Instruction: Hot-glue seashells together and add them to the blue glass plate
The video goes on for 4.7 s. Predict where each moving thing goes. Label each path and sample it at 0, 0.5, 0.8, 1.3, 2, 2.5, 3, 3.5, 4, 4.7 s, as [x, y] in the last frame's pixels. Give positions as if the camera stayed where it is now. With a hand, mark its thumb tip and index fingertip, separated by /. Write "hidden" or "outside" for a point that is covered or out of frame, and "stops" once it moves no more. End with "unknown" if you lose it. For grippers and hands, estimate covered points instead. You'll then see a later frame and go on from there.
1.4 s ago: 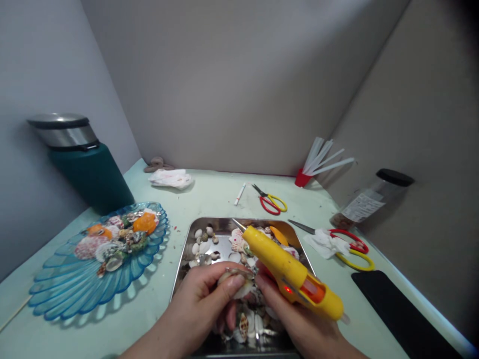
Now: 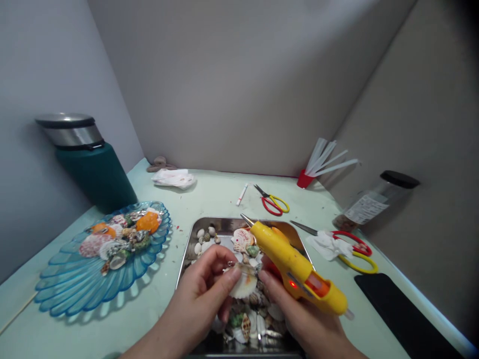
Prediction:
white scallop shell piece with red speckles: [244, 280] [244, 278] [243, 280] [242, 283] [245, 288] [251, 298] [245, 290] [237, 283] [237, 286] [237, 281]
left hand: [240, 267]/[236, 268] [240, 270]/[240, 270] [241, 271]/[239, 267] [237, 263]/[234, 270] [243, 271]/[253, 276] [251, 286]/[255, 283] [250, 278]/[246, 277] [245, 272]/[246, 275] [247, 275]/[249, 280] [246, 278]/[255, 278]
right hand: [264, 272]/[265, 260] [268, 268]/[264, 264] [266, 271]/[263, 264] [260, 277]/[260, 274] [260, 276]/[260, 268] [262, 273]/[263, 259] [262, 274]/[261, 259] [260, 274]/[258, 263] stops

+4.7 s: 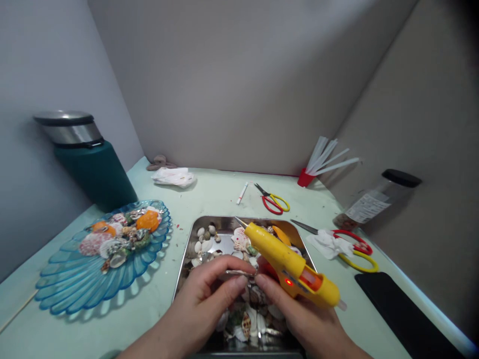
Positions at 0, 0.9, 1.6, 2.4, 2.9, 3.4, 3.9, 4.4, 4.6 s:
left hand: [247, 276]/[255, 276] [241, 265]/[248, 281] [243, 268]/[248, 281] [244, 271]/[245, 284] [245, 270]/[248, 283] [245, 270]/[248, 276] [246, 273]/[250, 283] stops
right hand: [260, 274]/[258, 264] [257, 276]/[256, 275] [257, 277]/[254, 273] [257, 283]/[255, 276] [258, 277]/[254, 274] [258, 274]/[254, 269] stops

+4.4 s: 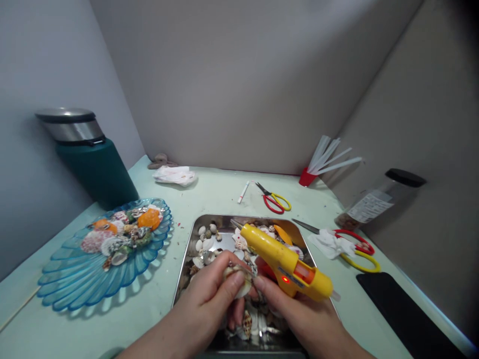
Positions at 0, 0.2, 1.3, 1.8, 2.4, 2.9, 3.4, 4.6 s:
yellow hot glue gun: [281, 257] [282, 257] [283, 231] [296, 230] [296, 233] [289, 253] [259, 261] [245, 282]
white scallop shell piece with red speckles: [237, 279] [237, 279] [217, 248] [216, 244] [214, 257] [219, 260] [215, 256] [222, 266]
left hand: [246, 272]/[250, 287] [245, 271]/[250, 286] [219, 241]/[228, 234] [213, 239]/[232, 232] [224, 244]/[230, 249] [230, 248]/[228, 253] [220, 247]/[222, 246] [229, 255]/[227, 262]
right hand: [261, 276]/[254, 269] [259, 275]/[253, 268] [272, 248]/[270, 238] [281, 243]/[279, 241] [278, 246]/[277, 242] [275, 263]/[274, 259] [281, 273]/[263, 253] [240, 254]/[238, 263]

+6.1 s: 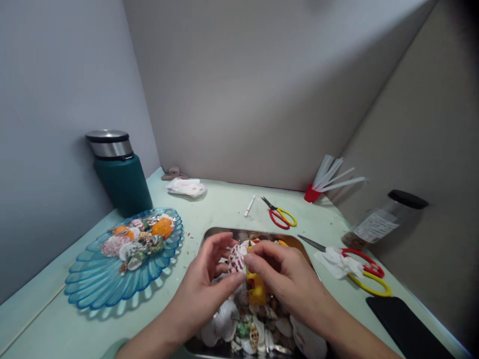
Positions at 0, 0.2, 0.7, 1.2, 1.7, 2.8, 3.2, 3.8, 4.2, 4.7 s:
white scallop shell piece with red speckles: [238, 259] [235, 262] [235, 265] [237, 269] [236, 268] [237, 269] [236, 268] stops
left hand: [243, 271]/[233, 239] [245, 277]/[232, 236] [242, 262]/[241, 265] [238, 260]/[237, 262] [239, 261]/[238, 263] [239, 263]/[239, 263] [235, 260]/[235, 260] [237, 259]/[238, 255] [236, 257]/[236, 257] [245, 280]/[234, 236]
right hand: [247, 256]/[248, 271] [245, 262]/[244, 270] [246, 264]/[243, 271] [248, 266]/[243, 267] [251, 266]/[246, 271] [251, 266]/[248, 272] [247, 266]/[243, 272] [249, 264]/[245, 270] [247, 267]/[244, 270] [242, 271]/[239, 270]

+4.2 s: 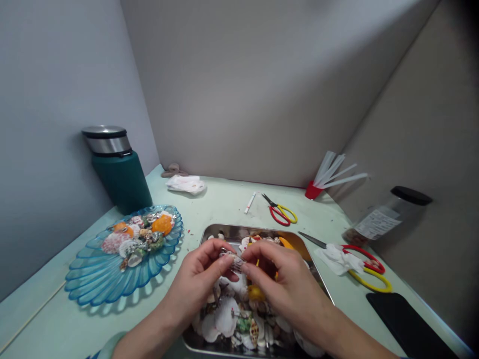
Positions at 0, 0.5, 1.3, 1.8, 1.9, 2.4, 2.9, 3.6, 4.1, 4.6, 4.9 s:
white scallop shell piece with red speckles: [234, 263] [234, 263] [233, 267] [229, 265] [228, 265] [226, 266] stops
left hand: [235, 255]/[236, 254] [245, 277]/[234, 233] [235, 260]/[256, 254] [235, 254]/[244, 259] [234, 255]/[242, 262] [232, 254]/[239, 264] [232, 255]/[237, 267] [232, 255]/[238, 270] [232, 253]/[238, 270] [233, 253]/[236, 267] [232, 250]/[233, 267]
right hand: [247, 263]/[244, 267] [241, 268]/[238, 267] [252, 259]/[240, 257] [248, 262]/[234, 256] [248, 261]/[232, 255] [250, 266]/[230, 257] [250, 267]/[227, 253] [251, 268]/[228, 257] [248, 268]/[226, 255] [248, 266]/[238, 264] [245, 267]/[237, 260]

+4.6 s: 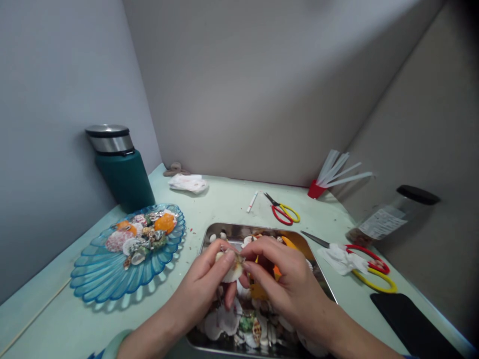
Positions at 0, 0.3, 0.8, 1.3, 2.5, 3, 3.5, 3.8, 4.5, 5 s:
left hand: [236, 252]/[240, 265] [235, 249]/[236, 266] [235, 248]/[233, 265] [235, 254]/[241, 266] [239, 258]/[241, 270] [229, 245]/[238, 264] [227, 247]/[237, 267] [229, 247]/[238, 267] [237, 255]/[240, 267] [237, 255]/[239, 268]
right hand: [251, 265]/[242, 263] [248, 266]/[240, 259] [248, 270]/[236, 265] [251, 264]/[239, 259] [249, 270]/[233, 260] [247, 270]/[230, 257] [246, 269]/[230, 259] [248, 267]/[234, 254] [248, 259]/[251, 280] [248, 259]/[252, 281]

